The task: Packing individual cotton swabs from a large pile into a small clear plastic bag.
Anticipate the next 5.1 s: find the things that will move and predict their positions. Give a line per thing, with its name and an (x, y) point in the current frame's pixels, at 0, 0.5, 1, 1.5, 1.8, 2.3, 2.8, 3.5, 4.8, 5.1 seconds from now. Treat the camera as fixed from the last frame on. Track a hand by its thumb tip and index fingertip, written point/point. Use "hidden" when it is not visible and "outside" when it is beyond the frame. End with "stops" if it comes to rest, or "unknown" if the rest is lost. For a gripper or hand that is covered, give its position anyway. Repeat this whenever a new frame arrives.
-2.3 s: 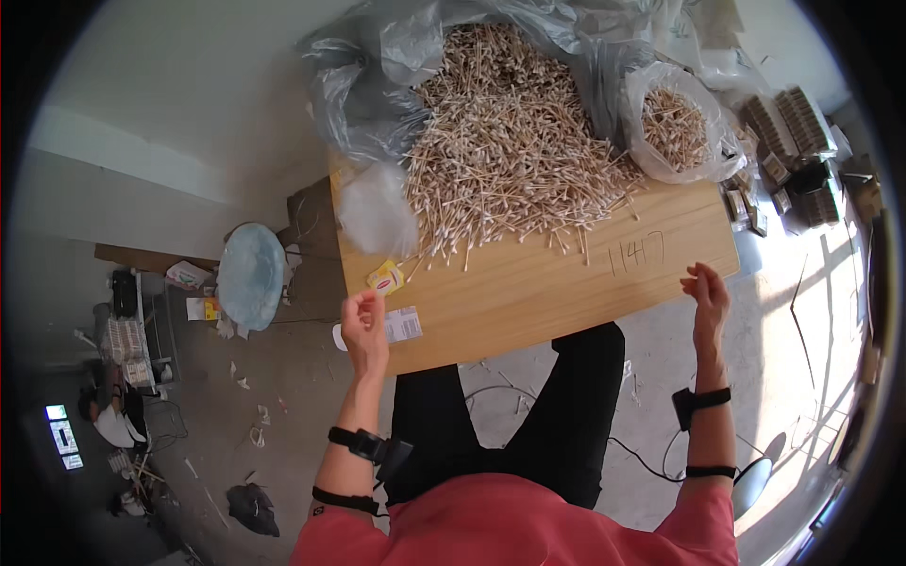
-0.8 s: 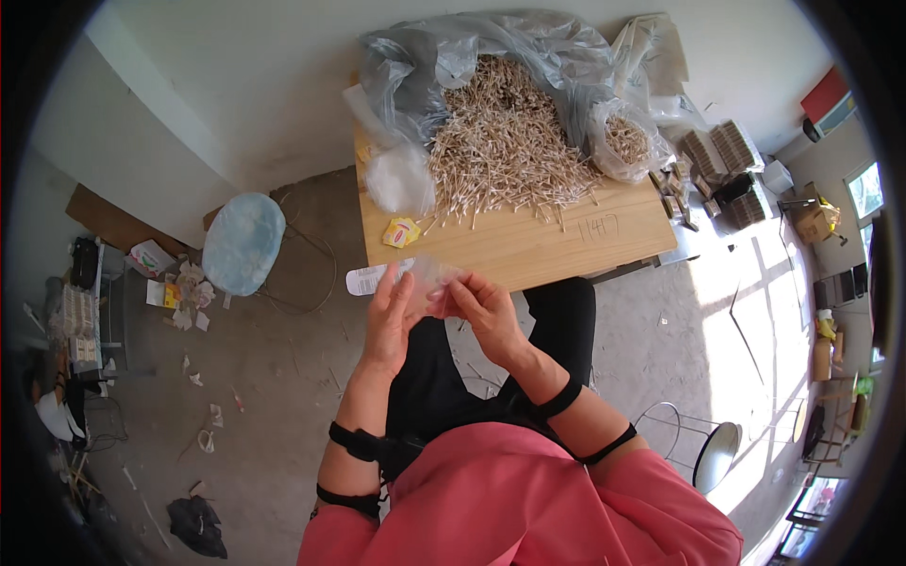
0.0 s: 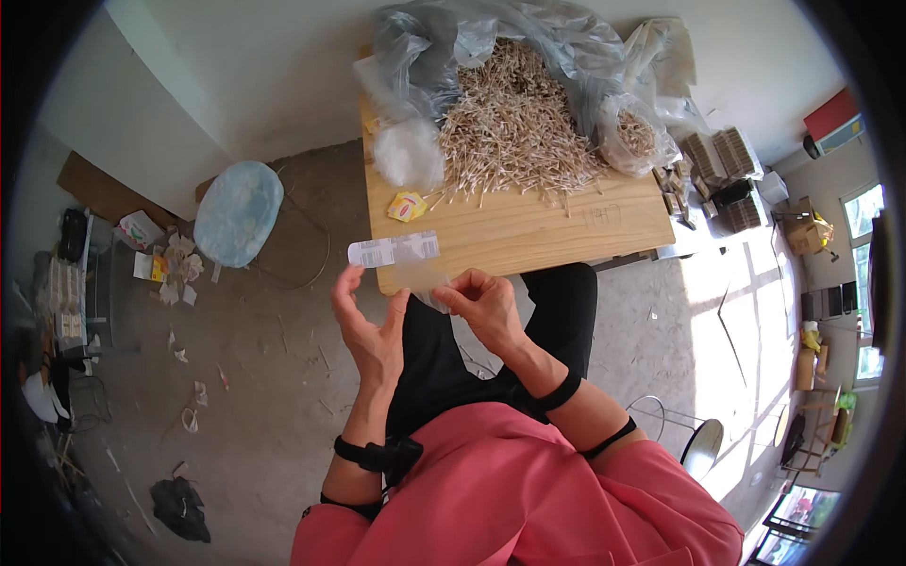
small clear plastic bag: (422, 280) (417, 312) (397, 303) (361, 280) (339, 256) (336, 251) (344, 259) (365, 252) stops
left hand: (392, 287)/(366, 269) (411, 308)/(411, 306) (398, 313)/(386, 303) (358, 289)/(353, 286) (337, 261)/(329, 256) (355, 264)/(348, 259) (370, 274)/(343, 268) (379, 281)/(355, 234) (468, 211)/(468, 204) (452, 240)/(454, 233)
right hand: (438, 291)/(443, 297) (418, 299)/(419, 292) (415, 296)/(417, 283) (395, 297)/(394, 281) (415, 324)/(408, 304) (404, 270)/(398, 256) (354, 254)/(349, 239) (444, 267)/(443, 261) (510, 239)/(514, 240) (495, 239)/(498, 231)

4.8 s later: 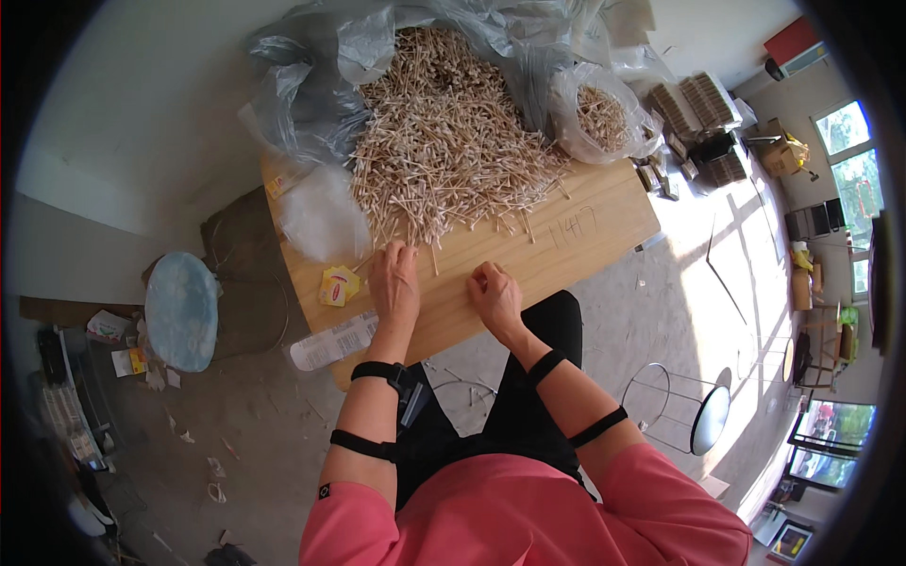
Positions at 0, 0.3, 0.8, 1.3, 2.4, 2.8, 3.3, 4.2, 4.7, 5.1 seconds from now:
left hand: (415, 260)/(413, 251) (405, 301)/(404, 292) (410, 323)/(408, 317) (422, 324)/(418, 316) (418, 324)/(411, 301) (422, 326)/(414, 303) (425, 327)/(418, 303) (427, 325)/(418, 292) (428, 326)/(419, 296) (428, 328)/(420, 300)
right hand: (471, 279)/(476, 278) (453, 286)/(454, 275) (431, 288)/(430, 276) (441, 284)/(441, 279) (459, 266)/(460, 261) (408, 274)/(416, 275) (423, 263)/(423, 260) (462, 267)/(457, 256) (469, 279)/(472, 268) (442, 267)/(439, 264)

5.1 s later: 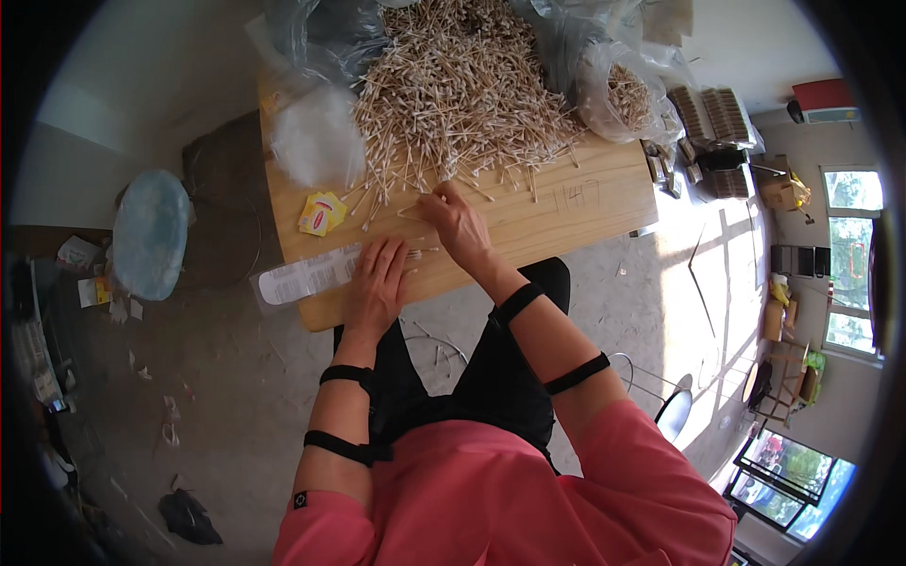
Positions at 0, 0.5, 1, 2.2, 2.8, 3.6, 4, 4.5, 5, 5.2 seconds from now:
left hand: (407, 275)/(403, 244) (409, 272)/(402, 237) (409, 274)/(406, 241) (410, 275)/(404, 240) (408, 274)/(405, 240) (411, 267)/(383, 215) (398, 268)/(370, 217) (395, 280)/(381, 232) (384, 264)/(373, 228) (381, 246)/(367, 216)
right hand: (432, 212)/(429, 209) (433, 223)/(436, 219) (438, 199)/(444, 199) (441, 214)/(444, 205) (437, 212)/(435, 204) (444, 238)/(446, 229) (422, 239)/(420, 217) (405, 261)/(409, 222) (428, 236)/(424, 212) (425, 228)/(416, 209)

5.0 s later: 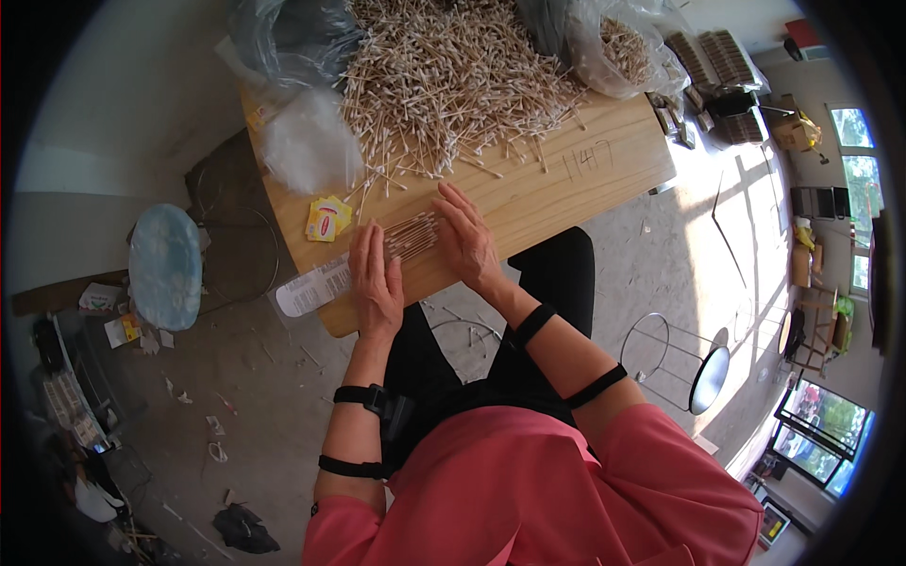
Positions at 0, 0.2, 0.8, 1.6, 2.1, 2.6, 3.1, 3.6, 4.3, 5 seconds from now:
bunch of cotton swabs: (412, 236) (411, 237) (409, 235) (381, 257) (388, 259) (386, 252) (369, 261) (339, 273) (330, 280) (326, 280)
left hand: (398, 259)/(381, 225) (392, 242)/(373, 214) (382, 230)/(370, 204) (391, 315)/(361, 282) (414, 295)/(378, 238) (376, 293)/(340, 268) (336, 278)/(327, 284) (334, 282)/(328, 288) (313, 285)/(311, 281) (321, 285)/(319, 283)
right hand: (439, 224)/(431, 200) (434, 216)/(422, 199) (429, 215)/(415, 198) (398, 276)/(385, 231) (403, 264)/(387, 228) (407, 263)/(393, 223) (389, 271)/(375, 234) (360, 286)/(342, 249) (349, 311)/(331, 265) (364, 305)/(342, 286)

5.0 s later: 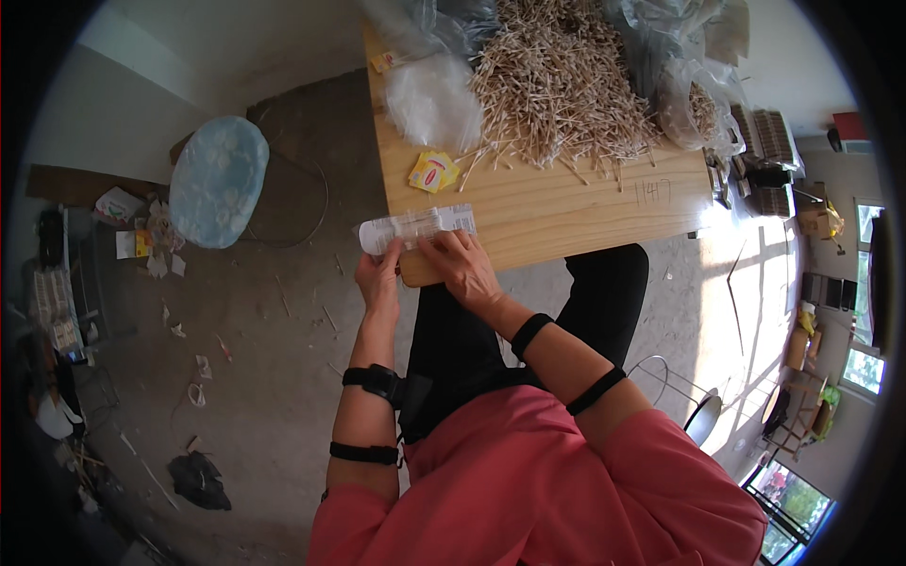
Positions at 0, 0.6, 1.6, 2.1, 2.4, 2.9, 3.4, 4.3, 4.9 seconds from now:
yellow paper label: hidden hidden (429, 167) (438, 156) (422, 247) (441, 231) (425, 226) (410, 234) (406, 234)
left hand: (397, 236)/(389, 235) (373, 224)/(382, 230) (343, 247)/(343, 240) (335, 265)/(333, 253) (423, 259)/(422, 250) (360, 251)/(350, 245) (372, 218)/(375, 225) stops
right hand: (437, 265)/(423, 241) (447, 221)/(440, 191) (428, 175)/(437, 160) (434, 157)/(446, 149) (428, 244)/(431, 233) (446, 235)/(448, 234) (437, 223)/(438, 216) (444, 201)/(444, 200) (432, 206)/(434, 208)

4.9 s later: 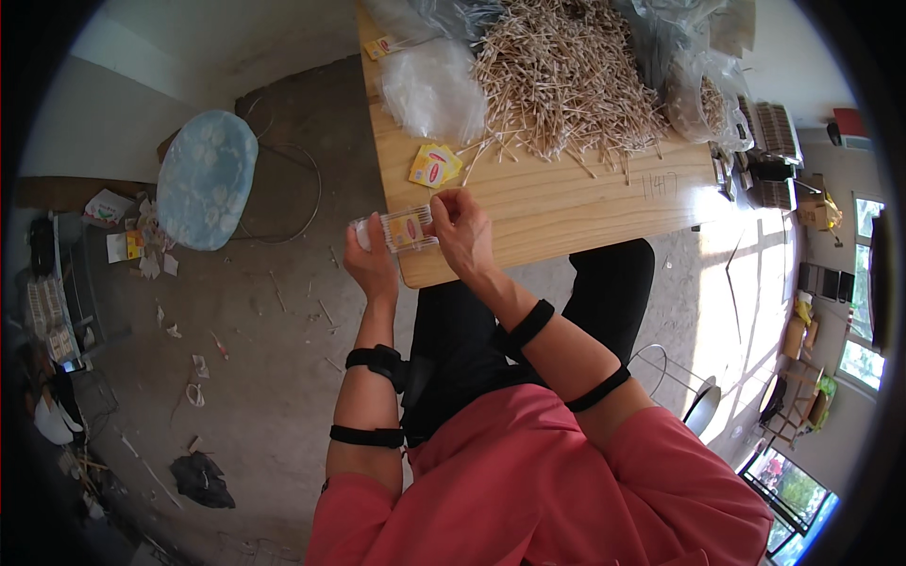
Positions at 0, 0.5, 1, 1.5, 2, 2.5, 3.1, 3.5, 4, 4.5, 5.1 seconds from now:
few loose cotton swabs: hidden hidden hidden hidden hidden hidden (511, 204) (506, 213) (508, 235) (509, 235) (516, 225)
left hand: (377, 214)/(377, 224) (352, 228)/(344, 222) (445, 237)/(433, 222) (358, 221)/(368, 222) (363, 220)/(368, 221) (376, 251)/(366, 234) (496, 208)/(496, 186) (497, 219)/(495, 201) (501, 243)/(501, 236) (503, 237)/(508, 215) (504, 242)/(511, 214)
right hand: (433, 200)/(435, 202) (473, 204)/(470, 199) (470, 183)/(468, 180) (432, 211)/(424, 189) (423, 215)/(413, 193) (472, 165)/(486, 166) (541, 204)/(541, 201) (509, 177)/(512, 175) (520, 207)/(523, 203) (512, 216)/(509, 205) (517, 190)/(516, 184)

